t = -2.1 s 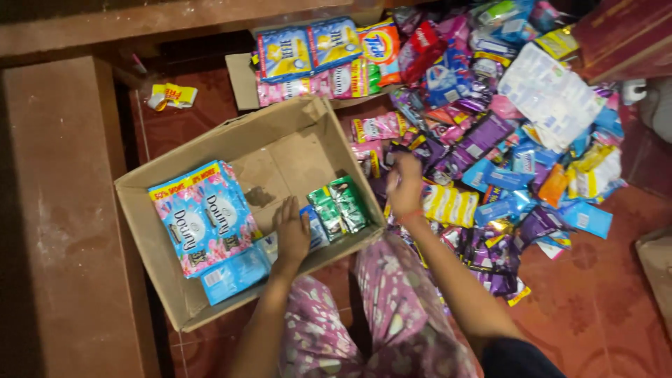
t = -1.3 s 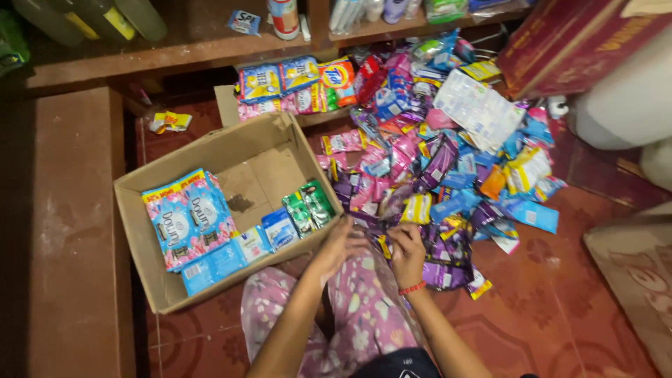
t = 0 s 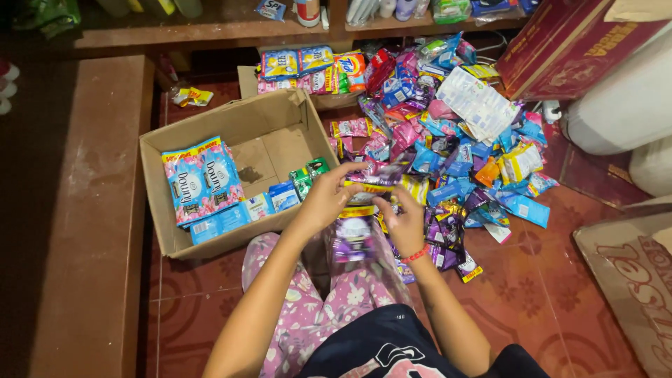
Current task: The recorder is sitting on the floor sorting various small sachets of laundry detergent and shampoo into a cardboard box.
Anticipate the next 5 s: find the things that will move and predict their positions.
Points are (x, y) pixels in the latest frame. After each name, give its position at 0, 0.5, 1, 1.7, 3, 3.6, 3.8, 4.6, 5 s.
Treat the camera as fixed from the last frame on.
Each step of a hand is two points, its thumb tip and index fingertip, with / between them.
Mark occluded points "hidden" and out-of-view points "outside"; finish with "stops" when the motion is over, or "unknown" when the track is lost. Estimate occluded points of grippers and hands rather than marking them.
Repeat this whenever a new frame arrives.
purple Downy sachet strip: (362, 205) (373, 195) (345, 228) (336, 254) (350, 261) (345, 239) (336, 237) (286, 218) (279, 188)
left hand: (363, 191)/(368, 170) (363, 216)/(351, 188) (329, 196)/(353, 205) (334, 249)/(341, 222) (355, 255)/(353, 213) (325, 224)/(337, 204) (311, 212)/(333, 205) (284, 207)/(292, 205) (263, 189)/(270, 187)
right hand: (372, 205)/(387, 187) (390, 197)/(389, 194) (374, 233)/(362, 228) (380, 215)/(379, 208) (384, 215)/(377, 214) (363, 237)/(369, 226) (353, 242)/(360, 227) (294, 243)/(288, 202) (269, 184)/(274, 166)

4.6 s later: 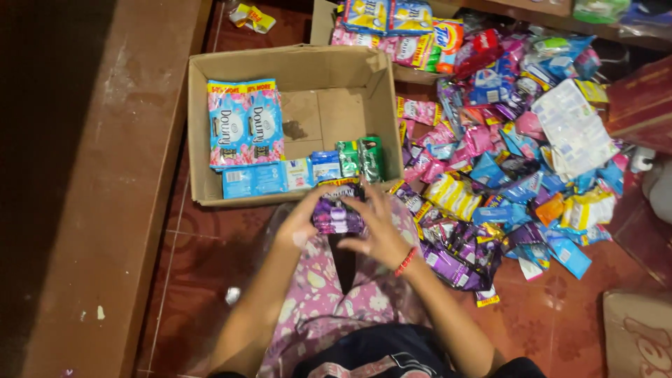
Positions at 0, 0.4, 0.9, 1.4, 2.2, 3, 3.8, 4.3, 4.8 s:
purple Downy sachet strip: (339, 208) (330, 162) (329, 176) (322, 177) (315, 151) stops
purple Downy sachet strip: hidden hidden hidden (410, 178) (419, 152) (434, 148) (500, 181) (428, 201) (418, 215)
left hand: (334, 187)/(341, 186) (309, 153)/(316, 151) (314, 175)/(311, 183) (314, 173)/(318, 153) (371, 142)/(378, 135) (388, 150)/(403, 127) (414, 223)/(417, 207) (421, 205)/(421, 194) (413, 223)/(412, 214)
right hand: (342, 240)/(349, 195) (324, 158)/(333, 137) (323, 167)/(336, 157) (325, 193)/(323, 169) (422, 161)/(420, 151) (453, 166)/(458, 155) (575, 197)/(608, 158) (457, 205)/(464, 196) (430, 220)/(437, 204)

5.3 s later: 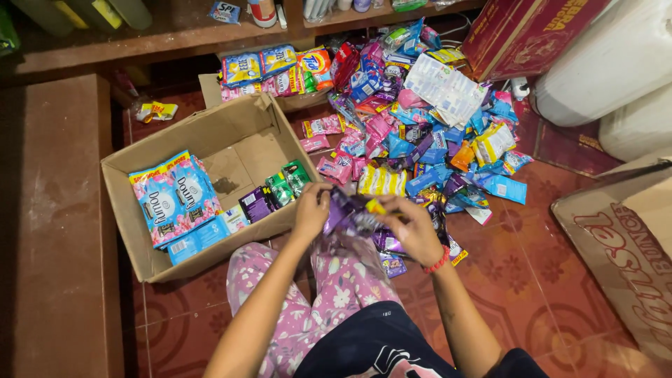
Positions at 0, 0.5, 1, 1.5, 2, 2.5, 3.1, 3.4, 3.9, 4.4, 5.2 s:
purple Downy sachet strip: (352, 213) (338, 225) (355, 205) (342, 184) (335, 190) (339, 195) (320, 193) (323, 204) (310, 199) (287, 192) (280, 201)
left hand: (330, 195)/(330, 190) (334, 205)/(331, 171) (361, 210)/(357, 166) (340, 174)/(321, 143) (328, 168)/(319, 155) (324, 174)/(325, 168) (312, 173)/(308, 170) (316, 185)/(313, 182) (303, 186)/(293, 184) (275, 204)/(264, 189) (273, 210)/(261, 190)
right hand: (382, 217)/(383, 213) (352, 250)/(352, 245) (389, 181)/(377, 166) (364, 203)/(357, 202) (343, 225)/(350, 212) (366, 198)/(365, 204) (352, 205)/(352, 194) (361, 212)/(347, 218) (318, 203)/(324, 175) (290, 199)/(304, 176) (276, 203)/(304, 192)

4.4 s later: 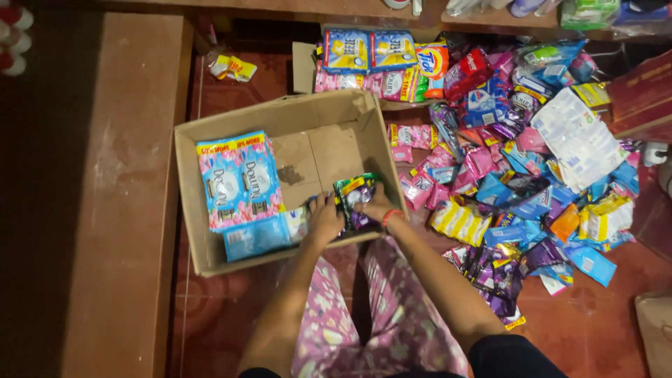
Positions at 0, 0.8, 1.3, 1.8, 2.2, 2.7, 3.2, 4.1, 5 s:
purple Downy sachet strip: (357, 202) (345, 207) (346, 198) (342, 195) (358, 202) (362, 219) stops
yellow and white striped pack: (460, 223) (460, 223) (460, 223) (460, 223) (460, 223) (444, 216) (433, 218) (452, 227) (362, 155)
left hand: (340, 211)/(331, 190) (335, 213)/(327, 188) (335, 209)/(328, 184) (334, 205)/(334, 183) (347, 204)/(353, 188) (425, 252)/(436, 246) (398, 246)/(409, 239) (394, 249)/(402, 236) (344, 182)/(343, 171)
right hand: (355, 206)/(374, 182) (336, 202)/(366, 195) (357, 188)/(364, 187) (347, 193)/(340, 175) (418, 233)/(419, 218) (440, 243)/(464, 204) (446, 227)/(448, 216) (476, 234)/(475, 216) (367, 157)/(359, 124)

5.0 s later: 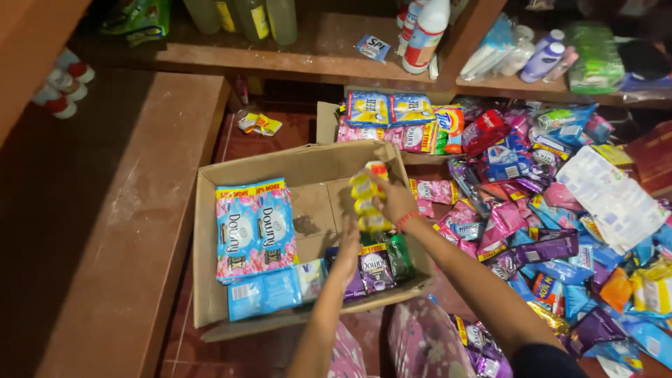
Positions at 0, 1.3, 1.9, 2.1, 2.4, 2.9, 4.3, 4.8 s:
yellow and white striped pack: (370, 200) (365, 189) (367, 188) (372, 191) (383, 200) stops
short purple Downy sachet strip: (536, 252) (536, 252) (536, 252) (536, 252) (536, 252) (511, 262) (438, 371) outside
left hand: (351, 226)/(351, 217) (363, 199)/(343, 180) (367, 209)/(356, 187) (369, 218)/(360, 191) (407, 238)/(411, 220) (446, 298)/(457, 288) (401, 358)/(395, 359) (419, 377)/(415, 363)
right hand: (374, 201)/(367, 171) (379, 201)/(385, 175) (379, 204)/(385, 173) (385, 191)/(403, 168) (441, 247)/(439, 242) (460, 276)/(474, 267) (433, 364)/(432, 342) outside/(434, 336)

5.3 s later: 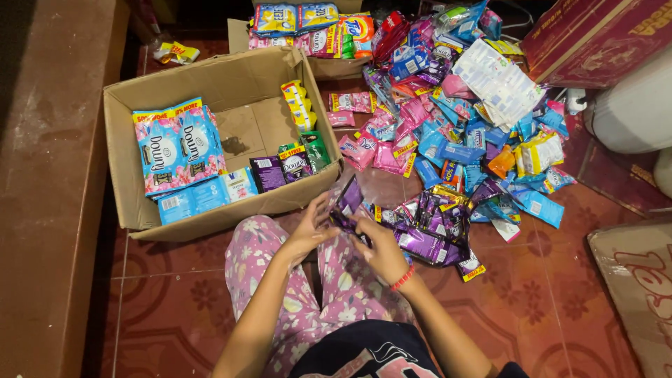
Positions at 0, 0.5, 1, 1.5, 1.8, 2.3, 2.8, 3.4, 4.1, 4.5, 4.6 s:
short purple Downy sachet strip: (349, 208) (350, 225) (314, 165) (305, 170) (301, 171) (297, 166) stops
large purple Downy sachets: (428, 246) (428, 246) (428, 246) (428, 246) (428, 246) (428, 246) (457, 207) (368, 230) (364, 230) (352, 187) (351, 199)
left hand: (339, 231)/(330, 199) (341, 220)/(341, 208) (303, 174)/(292, 164) (300, 189)/(287, 165) (288, 185)/(292, 173) (354, 183)/(361, 173) (394, 221)/(392, 206) (352, 232)/(358, 221) (352, 226)/(354, 213) (340, 187)/(349, 176) (339, 192)/(349, 188)
right hand: (348, 238)/(361, 234) (362, 210)/(372, 197) (323, 166)/(334, 137) (314, 186)/(301, 151) (308, 181)/(300, 155) (454, 233)/(470, 223) (429, 239)/(428, 230) (410, 217)/(389, 210) (393, 231)/(383, 207) (376, 242)/(371, 218) (390, 231)/(383, 211)

